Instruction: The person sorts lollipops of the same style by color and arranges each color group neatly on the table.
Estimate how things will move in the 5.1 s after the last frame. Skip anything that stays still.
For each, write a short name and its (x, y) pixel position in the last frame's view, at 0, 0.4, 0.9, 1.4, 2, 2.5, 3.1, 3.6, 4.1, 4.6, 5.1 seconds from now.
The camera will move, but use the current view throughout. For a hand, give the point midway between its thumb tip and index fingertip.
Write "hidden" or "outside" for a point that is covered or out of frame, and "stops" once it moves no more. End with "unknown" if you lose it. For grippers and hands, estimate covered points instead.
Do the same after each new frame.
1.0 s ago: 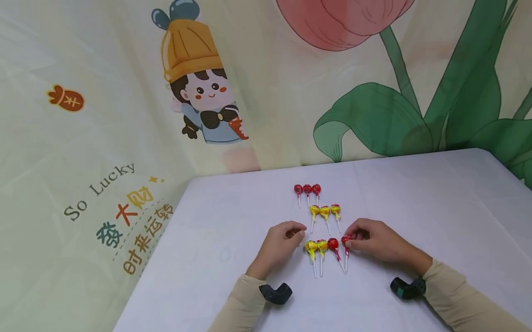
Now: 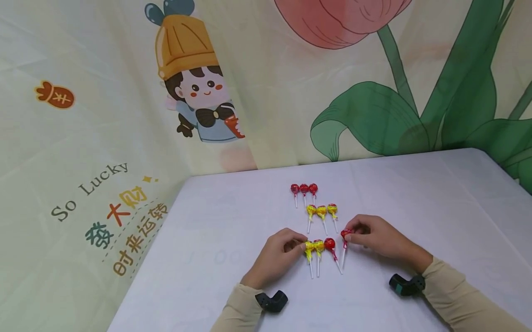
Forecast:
red lollipop: (345, 238) (343, 232) (344, 215) (344, 205) (339, 198) (336, 192) (330, 187) (328, 187) (324, 186) stops
right hand: (329, 233) (327, 228) (327, 213) (327, 202) (323, 194) (320, 188) (315, 183) (312, 183) (308, 183) stops

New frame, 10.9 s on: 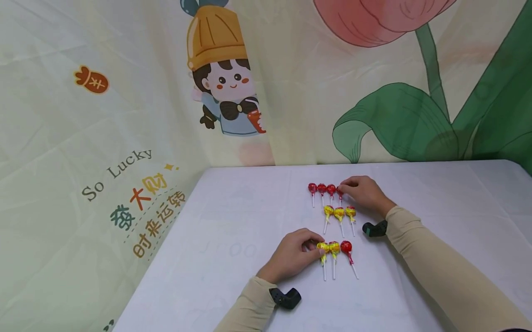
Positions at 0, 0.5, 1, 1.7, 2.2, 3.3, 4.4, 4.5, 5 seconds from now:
yellow lollipop: (323, 250) (323, 250) (323, 250) (321, 248) (318, 242) (311, 226) (319, 213) stops
right hand: (324, 187) (327, 187) (326, 188) (334, 187) (342, 193) (336, 228) (331, 240) stops

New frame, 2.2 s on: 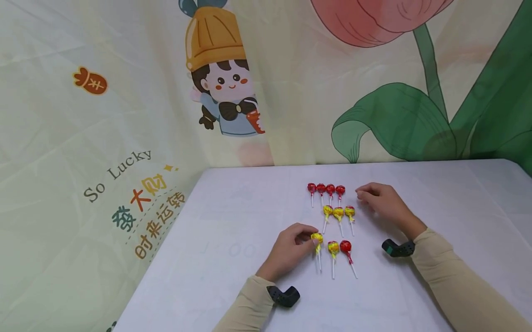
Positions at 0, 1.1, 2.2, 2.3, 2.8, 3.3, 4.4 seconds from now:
yellow lollipop: (318, 242) (311, 226) (318, 212) stops
left hand: (303, 235) (297, 219) (304, 206) stops
right hand: (341, 192) (336, 227) (330, 239) stops

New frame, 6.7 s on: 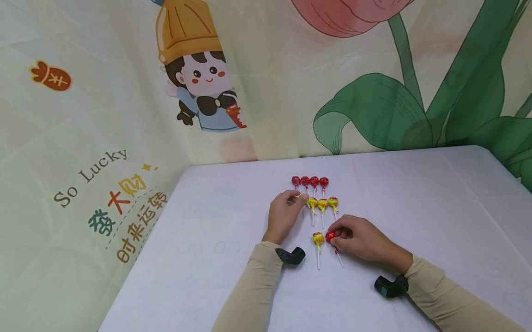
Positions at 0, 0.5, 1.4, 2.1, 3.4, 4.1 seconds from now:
red lollipop: (332, 239) (332, 239) (332, 239) (332, 239) (341, 216) (344, 204)
left hand: (290, 194) (289, 197) (291, 200) (288, 196) (301, 226) (305, 236)
right hand: (315, 235) (315, 235) (315, 235) (315, 235) (324, 212) (328, 199)

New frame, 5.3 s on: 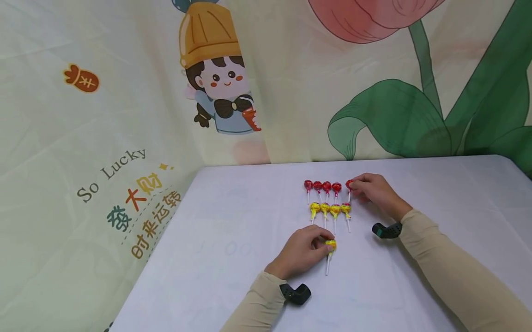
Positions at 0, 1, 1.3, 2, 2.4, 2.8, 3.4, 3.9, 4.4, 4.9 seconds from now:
yellow lollipop: (331, 247) (331, 247) (331, 247) (331, 248) (331, 248) (329, 241) (318, 224) (311, 218) (306, 216) (297, 211)
right hand: (333, 183) (332, 182) (330, 184) (334, 183) (336, 181) (343, 181) (344, 188) (342, 192) stops

